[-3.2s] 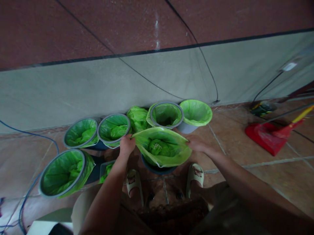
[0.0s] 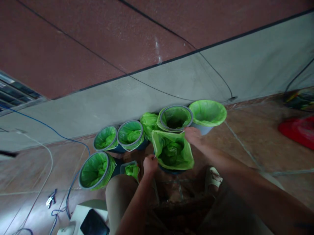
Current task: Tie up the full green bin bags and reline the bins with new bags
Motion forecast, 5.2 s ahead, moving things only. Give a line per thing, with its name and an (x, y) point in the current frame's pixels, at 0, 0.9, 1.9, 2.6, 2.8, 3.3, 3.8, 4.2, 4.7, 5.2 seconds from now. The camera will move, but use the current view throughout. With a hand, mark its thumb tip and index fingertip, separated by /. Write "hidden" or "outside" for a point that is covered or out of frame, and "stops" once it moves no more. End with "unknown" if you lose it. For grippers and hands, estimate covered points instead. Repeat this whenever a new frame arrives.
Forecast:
full green drawstring bag: (172, 151) (176, 158) (177, 154) (174, 155) (176, 155) (175, 155) (175, 154) (176, 154) (175, 154) (176, 157)
left hand: (156, 159)/(158, 160) (165, 127)/(166, 128) (182, 147)/(183, 150) (172, 142)/(174, 144) (172, 143)/(176, 142) (173, 141)/(176, 142) (171, 140)/(174, 141) (172, 140)/(175, 141) (169, 140)/(172, 140) (175, 143)/(177, 143)
right hand: (186, 134)/(185, 135) (162, 141)/(163, 145) (173, 121)/(170, 119) (182, 147)/(183, 150) (178, 139)/(175, 142) (176, 143)/(173, 143) (180, 134)/(180, 134) (177, 138)/(175, 139) (188, 134)/(188, 134) (174, 138)/(175, 140)

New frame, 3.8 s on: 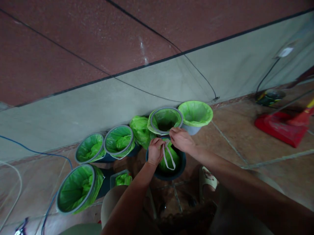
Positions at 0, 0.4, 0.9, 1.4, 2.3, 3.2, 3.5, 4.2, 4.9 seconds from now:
left hand: (164, 144)/(166, 145) (164, 145)/(167, 145) (162, 144)/(165, 144) (168, 147)/(170, 147) (161, 143)/(162, 149) (171, 144)/(171, 145) (168, 141)/(166, 143) (164, 145)/(165, 143) (167, 145)/(167, 144)
right hand: (173, 137)/(172, 137) (169, 142)/(167, 143) (180, 136)/(180, 136) (166, 142)/(168, 144) (168, 140)/(170, 142) (167, 138)/(163, 132) (168, 142)/(167, 144) (169, 146)/(170, 148) (168, 144)/(168, 147)

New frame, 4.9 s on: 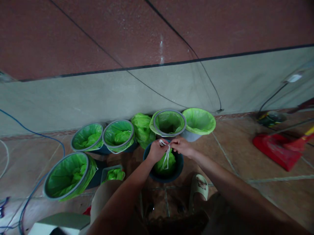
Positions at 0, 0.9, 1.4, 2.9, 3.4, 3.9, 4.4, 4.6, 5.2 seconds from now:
full green drawstring bag: (165, 162) (166, 166) (168, 159) (139, 118) (135, 131) (136, 120) (142, 135) stops
round grey-rimmed bin with green liner: (118, 134) (118, 134) (118, 134) (118, 160) (118, 163) (118, 163) (119, 163) (117, 163) (115, 163)
small rectangular bin with green liner: (113, 174) (113, 174) (113, 174) (113, 174) (113, 174) (113, 174) (113, 174) (113, 174) (101, 196)
right hand: (170, 146)/(169, 149) (171, 154)/(168, 153) (168, 143)/(167, 133) (134, 103)/(135, 103) (131, 123)/(133, 123) (128, 109)/(129, 108) (130, 132)/(131, 129) (137, 141)/(137, 140) (162, 181)/(159, 174)

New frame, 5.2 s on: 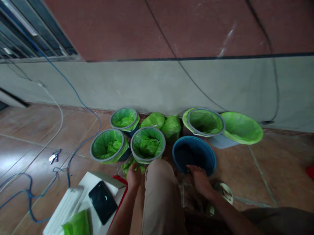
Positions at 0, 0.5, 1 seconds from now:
left hand: (138, 168)/(138, 163) (139, 175)/(139, 175) (138, 171)/(140, 169)
right hand: (191, 173)/(187, 167) (180, 177)/(177, 176) (142, 169)/(135, 168)

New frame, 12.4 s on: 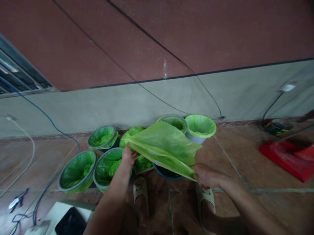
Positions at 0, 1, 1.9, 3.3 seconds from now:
empty green bin bag: (164, 148) (173, 148) (183, 149) (167, 167)
left hand: (130, 143)/(133, 146) (157, 149)/(160, 150) (164, 151)/(166, 151) (139, 143)/(137, 138)
right hand: (195, 179)/(194, 182) (172, 164)/(175, 158) (175, 149)/(175, 158) unknown

